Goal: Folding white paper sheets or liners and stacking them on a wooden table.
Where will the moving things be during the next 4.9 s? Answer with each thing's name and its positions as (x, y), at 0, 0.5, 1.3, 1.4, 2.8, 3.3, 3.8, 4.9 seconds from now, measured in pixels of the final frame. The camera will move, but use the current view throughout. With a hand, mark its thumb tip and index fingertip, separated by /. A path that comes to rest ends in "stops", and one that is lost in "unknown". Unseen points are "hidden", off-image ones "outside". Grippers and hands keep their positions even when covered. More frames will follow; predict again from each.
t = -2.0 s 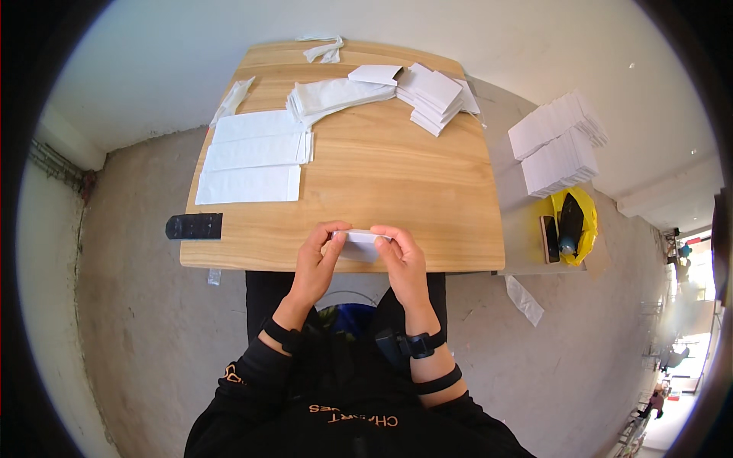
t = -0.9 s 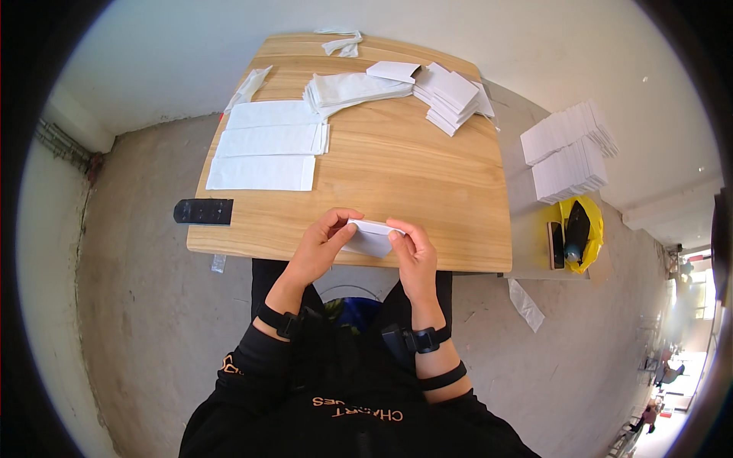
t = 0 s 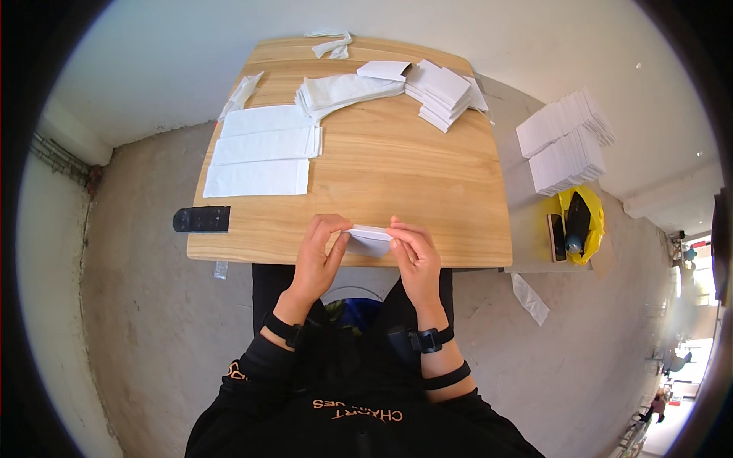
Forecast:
small flat white box: (369, 240) (369, 240) (366, 242) (367, 241) (367, 242) (362, 243) (344, 254) (592, 176)
left hand: (345, 236)/(347, 226) (351, 240)/(349, 225) (352, 242)/(358, 231) (350, 242)/(357, 231) (345, 257)/(372, 236) (348, 246)/(351, 220) (332, 258)/(350, 237) (300, 258)/(299, 253)
right hand: (394, 239)/(391, 233) (397, 240)/(396, 234) (387, 247)/(387, 238) (387, 247)/(387, 238) (386, 246)/(386, 230) (384, 251)/(379, 234) (355, 252)/(357, 229) (597, 202)/(592, 205)

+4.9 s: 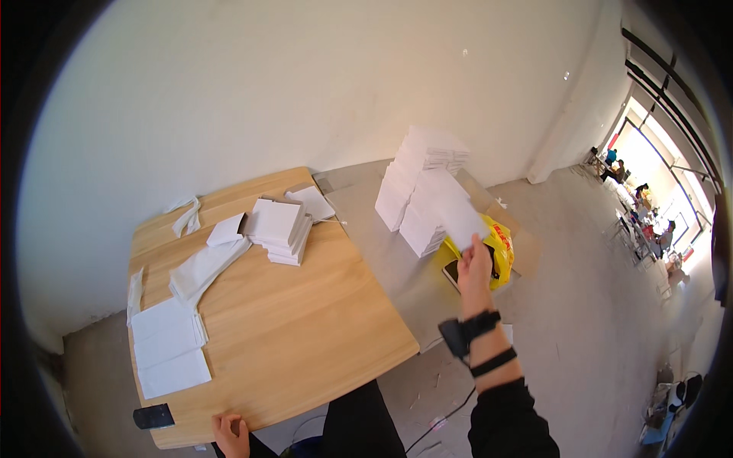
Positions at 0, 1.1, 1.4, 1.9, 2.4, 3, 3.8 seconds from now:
small flat white box: (458, 214) (442, 183) stops
left hand: (240, 424)/(237, 421) (246, 427)/(237, 419) (257, 435)/(242, 417) (274, 446)/(250, 414) (273, 446)/(250, 416) (188, 412)/(178, 407) (163, 387)/(155, 389)
right hand: (476, 235)/(473, 241) (399, 318)/(399, 326) (378, 414)/(376, 415) (419, 456)/(420, 452) (411, 433)/(412, 432) (420, 447)/(423, 447) (420, 438)/(418, 437)

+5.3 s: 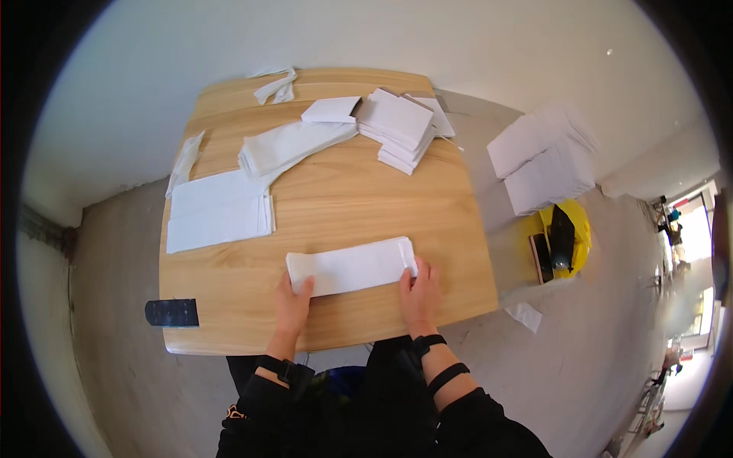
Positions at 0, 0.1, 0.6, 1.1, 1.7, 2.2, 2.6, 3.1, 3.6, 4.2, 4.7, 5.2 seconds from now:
long white paper sleeve: (352, 267) (350, 266) (351, 265) (344, 267) (338, 271) (343, 271) (346, 268) (334, 258) stops
teal thermos in black pouch: (561, 237) (561, 237) (561, 237) (561, 237) (560, 238) (564, 238) (565, 240) (565, 269) (437, 363) (377, 350) (360, 343) (354, 358)
teal and steel thermos cap cup: (561, 263) (561, 263) (561, 263) (561, 263) (559, 264) (567, 258) (573, 268) (598, 324) (522, 376) (406, 402) (355, 401) (329, 445)
left hand: (310, 276)/(304, 271) (307, 275)/(304, 270) (304, 275)/(300, 267) (290, 278)/(285, 270) (277, 278)/(273, 275) (278, 279)/(272, 275) (284, 279)/(279, 274) (286, 283)/(252, 259) (440, 373)/(456, 322) (398, 355)/(354, 314) (394, 344)/(352, 303) (390, 355)/(353, 305)
right hand: (407, 272)/(416, 259) (406, 271)/(414, 258) (406, 270)/(413, 258) (512, 275)/(522, 271) (550, 260)/(569, 266) (558, 253)/(576, 262) (583, 260)/(581, 272) (603, 318)/(600, 313) (487, 378)/(509, 327) (395, 375)/(402, 318) (363, 361)/(385, 299) (376, 387)/(347, 332)

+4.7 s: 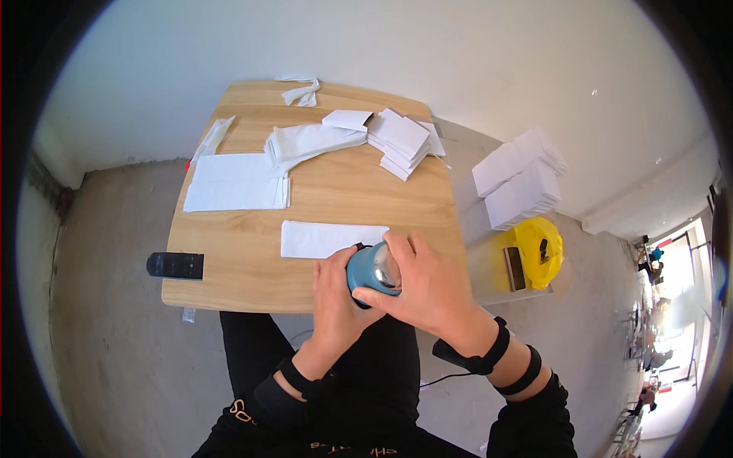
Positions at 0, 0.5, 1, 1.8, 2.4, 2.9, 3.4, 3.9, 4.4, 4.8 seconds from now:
teal thermos in black pouch: (364, 277) (358, 284) (360, 283) (370, 269) (382, 261) (386, 272) (383, 272) (379, 274) (373, 301) (353, 305)
teal and steel thermos cap cup: (376, 271) (367, 277) (368, 275) (425, 273) stops
left hand: (386, 297)/(358, 251) (383, 305)/(359, 252) (384, 302)/(365, 251) (382, 294)/(349, 244) (392, 286)/(347, 237) (389, 298)/(361, 245) (390, 299)/(364, 246) (395, 305)/(357, 248) (400, 367)/(351, 318) (364, 398)/(340, 376)
right hand: (365, 291)/(389, 238) (376, 311)/(362, 251) (396, 293)/(370, 272) (408, 279)/(428, 268) (420, 283)/(454, 271) (366, 284)/(395, 242) (365, 283)/(394, 240) outside outside outside

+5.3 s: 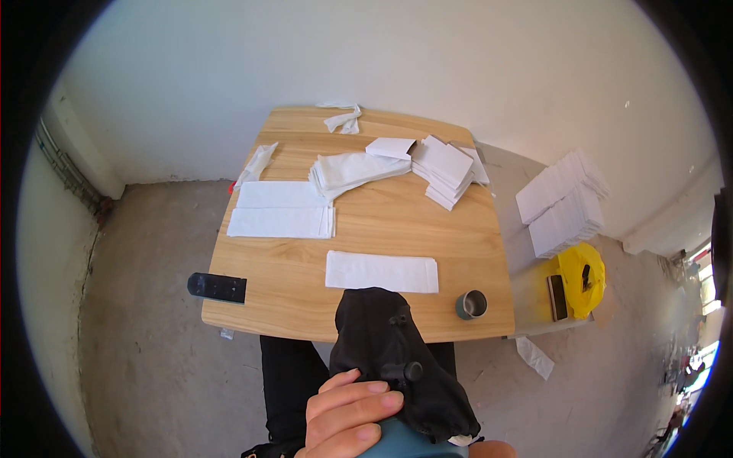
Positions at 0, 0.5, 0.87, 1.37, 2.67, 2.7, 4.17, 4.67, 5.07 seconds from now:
teal thermos in black pouch: (396, 378) (407, 375) (409, 377) (413, 378) (420, 385) (421, 384) (432, 383) stops
left hand: (408, 446)/(376, 423) (417, 442)/(393, 419) (398, 435)/(389, 418) (408, 435)/(390, 418) (406, 444)/(397, 423) (407, 445)/(398, 424) (431, 448)/(421, 419) (427, 453)/(422, 425) (427, 453)/(422, 426)

